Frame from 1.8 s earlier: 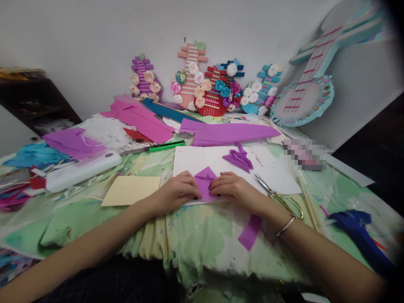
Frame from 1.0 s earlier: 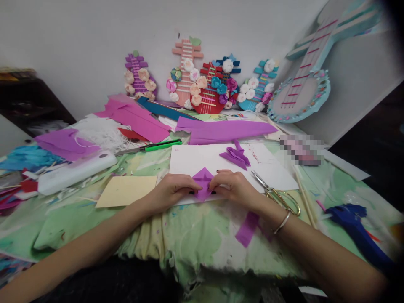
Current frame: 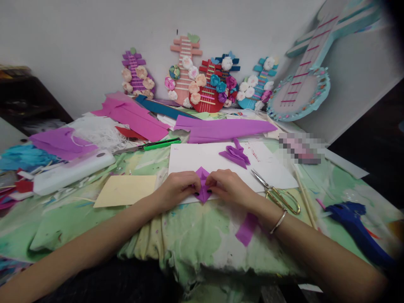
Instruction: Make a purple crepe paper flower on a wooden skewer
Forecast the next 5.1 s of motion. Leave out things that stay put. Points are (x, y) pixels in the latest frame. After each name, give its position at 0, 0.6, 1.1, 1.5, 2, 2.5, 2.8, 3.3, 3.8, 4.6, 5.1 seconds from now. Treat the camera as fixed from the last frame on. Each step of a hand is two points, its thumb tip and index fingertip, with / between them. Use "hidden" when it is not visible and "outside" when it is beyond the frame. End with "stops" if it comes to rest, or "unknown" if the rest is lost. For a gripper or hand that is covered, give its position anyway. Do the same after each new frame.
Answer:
left hand: (198, 186)/(200, 193) (203, 185)/(204, 191) (204, 185)/(204, 189) (203, 184)/(203, 188) (203, 184)/(203, 188) (199, 196)/(206, 195) (198, 212)/(205, 197) (202, 219)/(210, 192) stops
right hand: (211, 188)/(207, 187) (213, 185)/(209, 188) (211, 186)/(206, 190) (211, 186)/(203, 191) (208, 189)/(202, 192) (213, 187)/(204, 189) (214, 186)/(204, 188) (214, 186)/(206, 179) (214, 186)/(206, 181) (214, 186)/(207, 183) (212, 188)/(205, 184)

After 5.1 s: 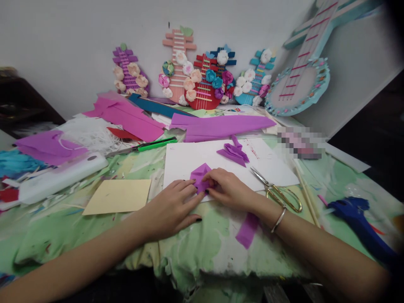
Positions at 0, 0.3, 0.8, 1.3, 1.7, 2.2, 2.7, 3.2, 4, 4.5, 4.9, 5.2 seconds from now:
small folded purple crepe paper square: (200, 178) (201, 179) (202, 179) (201, 179) (200, 177) (198, 177) (197, 183) (192, 185) (195, 180) stops
left hand: (200, 219)/(208, 194) (199, 218)/(206, 197) (198, 217)/(204, 201) (196, 220)/(201, 198) (196, 220)/(203, 198) (194, 208)/(198, 194) (193, 205)/(194, 196) (193, 206)/(195, 206) (187, 191)/(192, 189) (188, 192)/(190, 191) stops
right hand: (210, 188)/(203, 184) (214, 187)/(206, 182) (217, 184)/(211, 180) (219, 181)/(213, 183) (212, 194)/(202, 197) (211, 196)/(207, 201) (212, 197)/(214, 200) (200, 202)/(201, 205) (207, 186)/(203, 188) (208, 188)/(204, 189) (209, 186)/(207, 188) (209, 185)/(209, 185)

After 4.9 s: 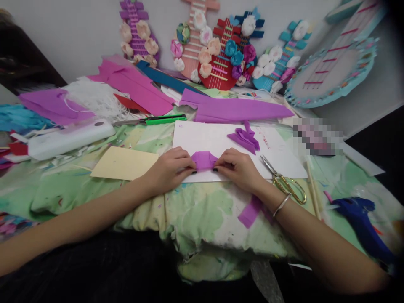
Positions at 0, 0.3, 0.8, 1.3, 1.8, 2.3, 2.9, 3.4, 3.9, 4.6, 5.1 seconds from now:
left hand: (195, 169)/(197, 170) (194, 168)/(195, 170) (194, 165)/(191, 167) (192, 166)/(192, 169) (192, 167)/(200, 166) (197, 178)/(200, 175) (195, 178)/(194, 178) (195, 177)/(196, 178) (188, 183)/(200, 174) (196, 182)/(200, 158) (190, 170)/(195, 171)
right hand: (216, 168)/(215, 169) (217, 166)/(217, 167) (217, 167)/(216, 168) (217, 167)/(216, 168) (217, 167)/(213, 166) (214, 175)/(208, 172) (216, 174)/(217, 178) (222, 175)/(222, 182) (234, 155)/(222, 151) (218, 163)/(211, 162) (209, 168)/(207, 168)

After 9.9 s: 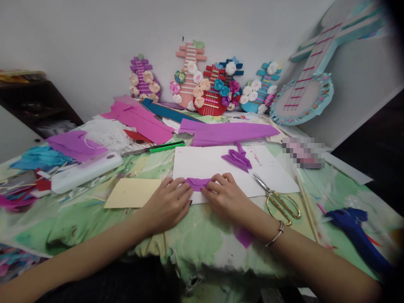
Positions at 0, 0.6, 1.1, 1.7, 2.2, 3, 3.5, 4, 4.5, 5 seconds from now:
small folded purple crepe paper square: (198, 183) (199, 184) (196, 187) (195, 188) (197, 189) (198, 187) (199, 184) (199, 183) (201, 182) (200, 197)
left hand: (190, 201)/(195, 192) (190, 202)/(195, 192) (189, 190)/(186, 188) (193, 188)/(191, 189) (197, 193)/(192, 191) (190, 191)/(193, 187) (188, 189)/(192, 185) (191, 183)/(191, 182) (190, 182)/(188, 178) (198, 196)/(195, 189)
right hand: (208, 196)/(207, 195) (210, 201)/(207, 199) (206, 188)/(202, 181) (199, 196)/(197, 185) (202, 190)/(197, 189) (211, 189)/(209, 187) (213, 191)/(210, 188) (216, 187)/(212, 186) (222, 179)/(225, 184) (202, 191)/(196, 185)

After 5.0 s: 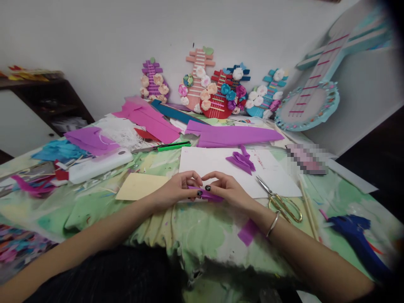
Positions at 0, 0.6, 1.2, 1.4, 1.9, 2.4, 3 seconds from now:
right hand: (207, 189)/(201, 183) (207, 191)/(203, 184) (208, 189)/(203, 185) (210, 188)/(206, 185) (209, 190)/(205, 186) (206, 192)/(205, 188) (204, 194)/(203, 194)

